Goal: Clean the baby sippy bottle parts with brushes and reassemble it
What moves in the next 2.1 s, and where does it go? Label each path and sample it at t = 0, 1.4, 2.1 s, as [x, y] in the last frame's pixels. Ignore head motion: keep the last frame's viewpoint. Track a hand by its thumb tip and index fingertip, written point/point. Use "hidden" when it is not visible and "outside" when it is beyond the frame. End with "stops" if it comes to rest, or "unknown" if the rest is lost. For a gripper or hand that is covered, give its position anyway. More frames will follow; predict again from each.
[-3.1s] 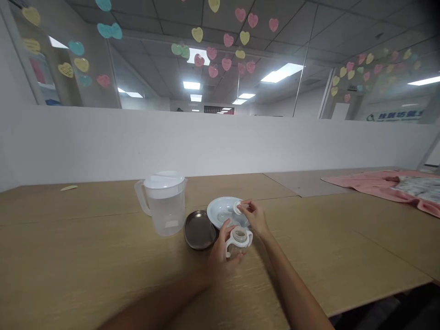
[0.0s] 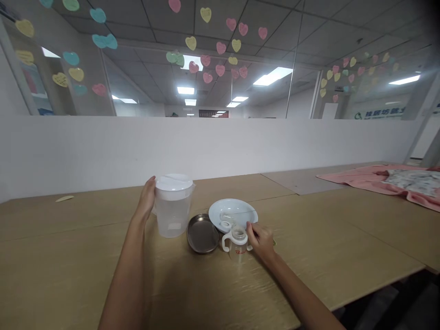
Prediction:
plastic pitcher with white lid: [173, 205] [204, 210] [172, 205]
left hand: [154, 181]/[157, 176] [229, 206]/[226, 184] [151, 184]/[145, 179]

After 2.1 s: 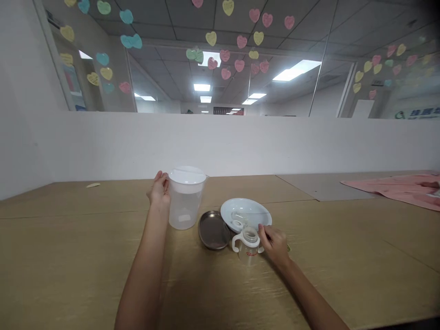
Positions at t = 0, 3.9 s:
left hand: [168, 176]/[162, 171] [234, 248]/[237, 250]
right hand: [260, 228]/[263, 241] [308, 211]/[303, 213]

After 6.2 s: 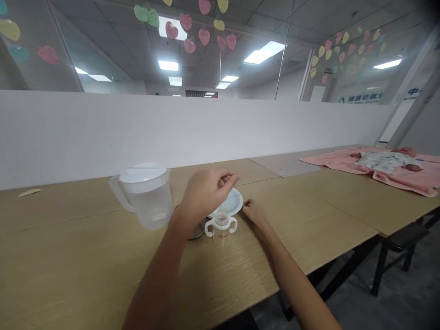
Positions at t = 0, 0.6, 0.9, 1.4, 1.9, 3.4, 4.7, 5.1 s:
yellow sponge brush with green handle: hidden [247, 198] [255, 193] [248, 184] [238, 188] [238, 187] [234, 193] [234, 190]
straw with white weighted ball: hidden hidden hidden [221, 188] [219, 180] [177, 224] stops
clear dome bottle cap: hidden hidden hidden hidden hidden [211, 198] [222, 184] [201, 174]
left hand: [232, 184]/[233, 186] [222, 211]/[227, 208] [220, 206]/[224, 205] [221, 179]/[222, 178] [221, 170]/[223, 169] [215, 198]/[213, 194] [220, 173]/[219, 175] [202, 175]/[201, 166]

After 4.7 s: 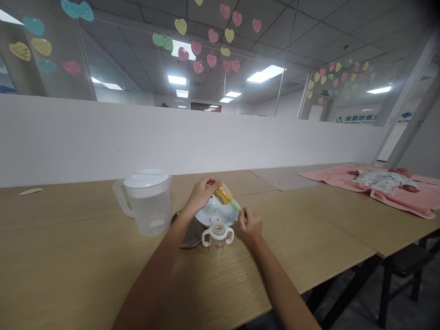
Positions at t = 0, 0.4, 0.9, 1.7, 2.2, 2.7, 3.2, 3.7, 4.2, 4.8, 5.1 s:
white screw collar ring: [216, 220] [216, 220] [216, 220] [216, 220] [216, 220] [216, 220] [216, 220] [216, 220] [218, 218] [228, 189] [212, 181]
clear dome bottle cap: [221, 192] [201, 183] [185, 211] [186, 214] [188, 217] stops
clear silicone nipple: hidden [208, 210] [208, 210] [208, 210] [208, 210] [211, 208] [205, 197] [190, 229] stops
left hand: [220, 182]/[219, 185] [203, 184]/[202, 175] [190, 207]/[194, 200] [189, 209]/[193, 203] [192, 214]/[197, 202] [213, 212]/[215, 210] [206, 193]/[199, 192] [190, 226]/[193, 220] [219, 220]/[220, 222] [224, 187]/[216, 187] [212, 182]/[208, 182]
right hand: [241, 212]/[241, 215] [243, 211]/[241, 212] [245, 210]/[242, 215] [243, 210]/[241, 215] [242, 209]/[240, 215] [242, 208]/[240, 213] [243, 208]/[242, 216] [245, 208]/[244, 215] [245, 207]/[243, 215] [250, 209]/[247, 217] [253, 211]/[248, 220]

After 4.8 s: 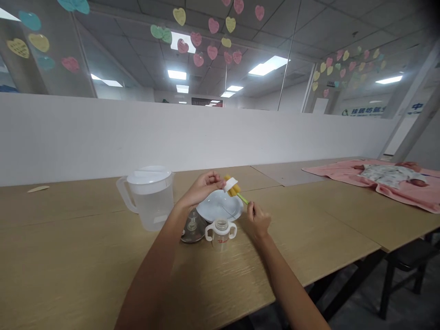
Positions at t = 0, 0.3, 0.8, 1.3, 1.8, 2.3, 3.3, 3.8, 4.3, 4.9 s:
clear baby bottle with white handles: [221, 235] [221, 235] [221, 235] [221, 235] [221, 235] [223, 234] [198, 192] [201, 193] [205, 195] [207, 197]
yellow sponge brush with green handle: [239, 195] [241, 201] [244, 199] [242, 199] [241, 196] [241, 197] [228, 202] [223, 206] [225, 205] [232, 205]
white screw collar ring: [230, 184] [214, 177] [190, 216] [191, 223] [192, 227] stops
left hand: [226, 183]/[218, 183] [214, 178]/[210, 178] [193, 216]/[195, 211] [191, 222]/[196, 215] [210, 206]/[206, 209] [228, 241]/[230, 217] [202, 194]/[211, 192] [207, 196]/[214, 200] [212, 200]/[221, 201] [213, 201]/[224, 197]
right hand: [252, 204]/[249, 212] [255, 206]/[250, 215] [256, 204]/[251, 214] [255, 204]/[251, 213] [255, 203]/[250, 212] [254, 203]/[249, 211] [244, 204]/[246, 215] [238, 206]/[240, 216] [238, 206]/[239, 215] [248, 204]/[247, 212]

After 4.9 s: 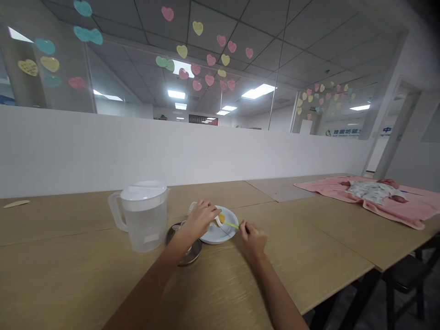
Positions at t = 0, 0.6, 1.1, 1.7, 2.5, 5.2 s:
clear baby bottle with white handles: [203, 214] [206, 213] [207, 217] [202, 217] [215, 213] [232, 261]
yellow sponge brush with green handle: [228, 223] [229, 224] [231, 226] [230, 227] [242, 203] hidden
left hand: [209, 219]/[220, 214] [212, 222]/[224, 222] [219, 226]/[225, 229] [209, 227]/[220, 228] [221, 219]/[224, 203] [238, 278]/[242, 249]
right hand: [245, 222]/[244, 230] [246, 222]/[245, 233] [248, 223]/[247, 234] [249, 222]/[248, 232] [238, 209]/[239, 203] unknown

